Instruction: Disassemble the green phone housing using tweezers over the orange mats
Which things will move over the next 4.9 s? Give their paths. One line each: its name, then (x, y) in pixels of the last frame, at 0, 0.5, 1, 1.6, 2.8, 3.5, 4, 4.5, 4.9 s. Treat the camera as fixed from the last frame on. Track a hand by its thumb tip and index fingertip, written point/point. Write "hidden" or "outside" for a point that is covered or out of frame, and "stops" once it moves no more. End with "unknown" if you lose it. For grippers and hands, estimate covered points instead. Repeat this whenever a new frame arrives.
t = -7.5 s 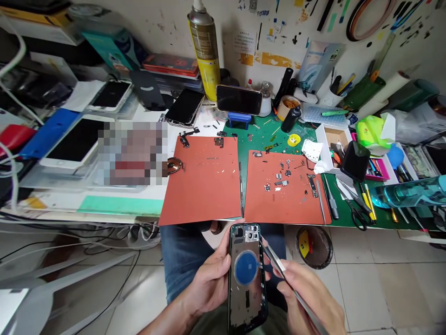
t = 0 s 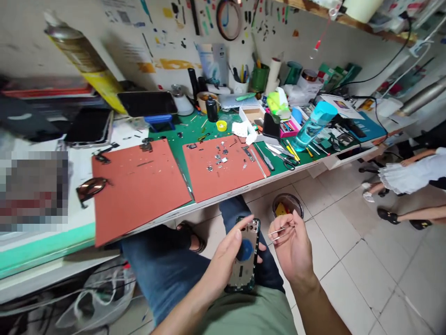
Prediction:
green phone housing: (244, 255) (217, 252) (213, 243) (207, 237) (209, 235) (218, 240) (223, 244) (217, 246) (197, 257)
metal tweezers: (280, 232) (260, 235) (246, 236) (241, 237) (237, 238) (301, 211) (287, 225) (266, 247) (244, 257)
round blue protective film: (245, 249) (218, 248) (213, 239) (209, 237) (214, 238) (286, 209) hidden hidden hidden
left hand: (243, 228)/(250, 220) (201, 222)/(213, 208) (190, 224)/(202, 210) (186, 236)/(193, 215) (189, 232)/(201, 214) (207, 219)/(208, 209) (228, 225)/(210, 216) (199, 222)/(206, 211) (172, 233)/(190, 215)
right hand: (297, 211)/(285, 229) (256, 216)/(251, 228) (227, 237)/(223, 233) (224, 232)/(218, 230) (225, 233)/(220, 238) (284, 206)/(287, 208) unknown

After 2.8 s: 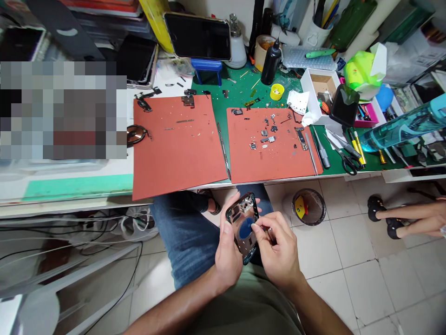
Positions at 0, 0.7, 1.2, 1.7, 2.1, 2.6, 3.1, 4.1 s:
green phone housing: (245, 227) (250, 232) (256, 239) (248, 239) (226, 243) (226, 241) (226, 240) (197, 208)
metal tweezers: (272, 238) (339, 221) (322, 234) (297, 253) (276, 262) (271, 254) (266, 268) (248, 249)
round blue protective film: (246, 228) (318, 212) hidden hidden hidden hidden hidden hidden
left hand: (225, 218)/(237, 198) (245, 207)/(241, 191) (267, 222)/(243, 198) (236, 208)/(240, 192) (205, 210)/(223, 193) (201, 210)/(221, 193) (200, 210)/(219, 191) (177, 174)/(222, 184)
right hand: (259, 226)/(253, 230) (319, 209)/(319, 211) unknown

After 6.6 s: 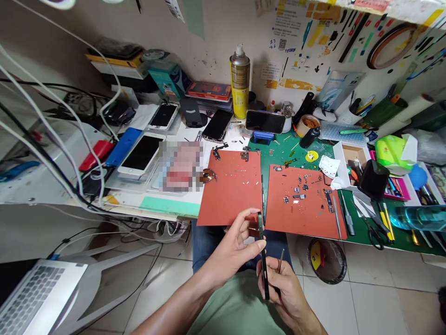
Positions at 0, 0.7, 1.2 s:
green phone housing: (263, 256) (264, 258) (252, 249)
left hand: (267, 240)/(260, 212) (265, 245)/(262, 213) (249, 218)/(249, 208)
right hand: (263, 263)/(261, 281) (267, 266)/(260, 280) (266, 260)/(255, 270)

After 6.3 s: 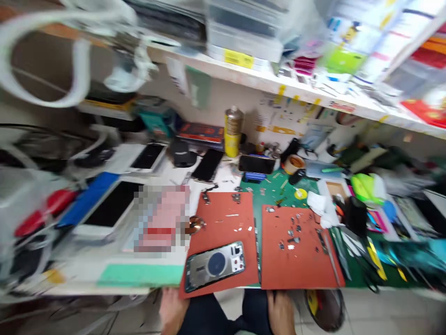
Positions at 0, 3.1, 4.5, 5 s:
bubble wrap pouch: (323, 170) (355, 182) outside outside
blue phone back glass: hidden (355, 182) outside outside
right hand: (271, 290)/(267, 290) (376, 168)/(374, 170) outside outside

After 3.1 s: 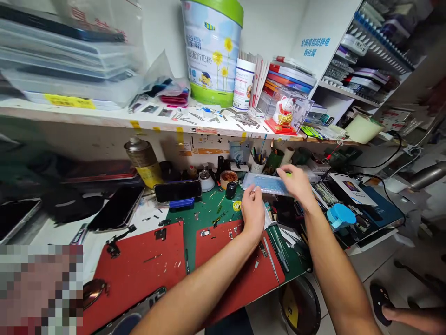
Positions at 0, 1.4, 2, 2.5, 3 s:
bubble wrap pouch: (268, 184) outside outside outside outside
blue phone back glass: (269, 184) outside outside outside outside
right hand: (277, 169)/(278, 171) outside outside outside outside

